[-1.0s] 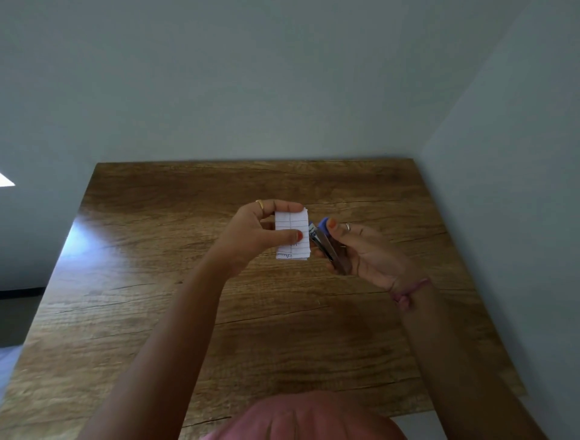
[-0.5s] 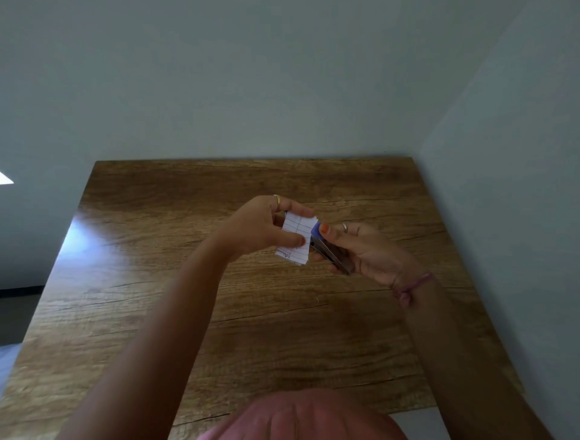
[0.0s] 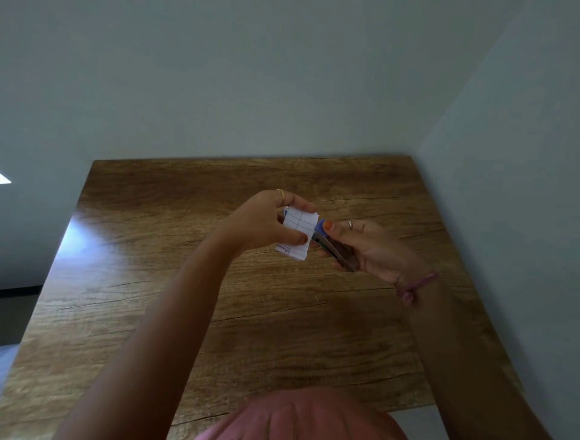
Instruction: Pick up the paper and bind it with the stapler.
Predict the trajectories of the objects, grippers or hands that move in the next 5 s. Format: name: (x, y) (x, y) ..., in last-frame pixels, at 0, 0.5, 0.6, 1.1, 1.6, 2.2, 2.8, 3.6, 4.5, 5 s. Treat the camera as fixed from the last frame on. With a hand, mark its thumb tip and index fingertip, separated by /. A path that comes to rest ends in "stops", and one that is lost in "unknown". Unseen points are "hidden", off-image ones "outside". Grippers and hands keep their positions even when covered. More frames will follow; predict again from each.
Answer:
small stack of lined paper: (297, 233) (302, 236) (302, 236) (308, 214) (297, 203) (296, 199) (298, 194) (261, 198) (252, 215) (256, 216)
blue and silver stapler: (335, 246) (333, 247) (333, 247) (334, 236) (316, 233) (313, 232) (319, 226) (331, 219) (322, 213) (323, 213)
left hand: (306, 240)/(317, 209) (312, 243)/(326, 213) (312, 244)/(328, 213) (291, 194)/(296, 182) (324, 214)/(316, 201) (316, 209)/(315, 198) (279, 201)/(289, 199) (258, 214)/(247, 201) (251, 227)/(247, 227) (253, 229)/(248, 227)
right hand: (326, 225)/(312, 234) (322, 228)/(311, 237) (322, 228)/(310, 238) (326, 215)/(312, 223) (309, 204)/(294, 211) (302, 202)/(294, 208) (324, 201)/(304, 206) (323, 222)/(335, 204) (314, 212)/(330, 203) (311, 214)/(332, 203)

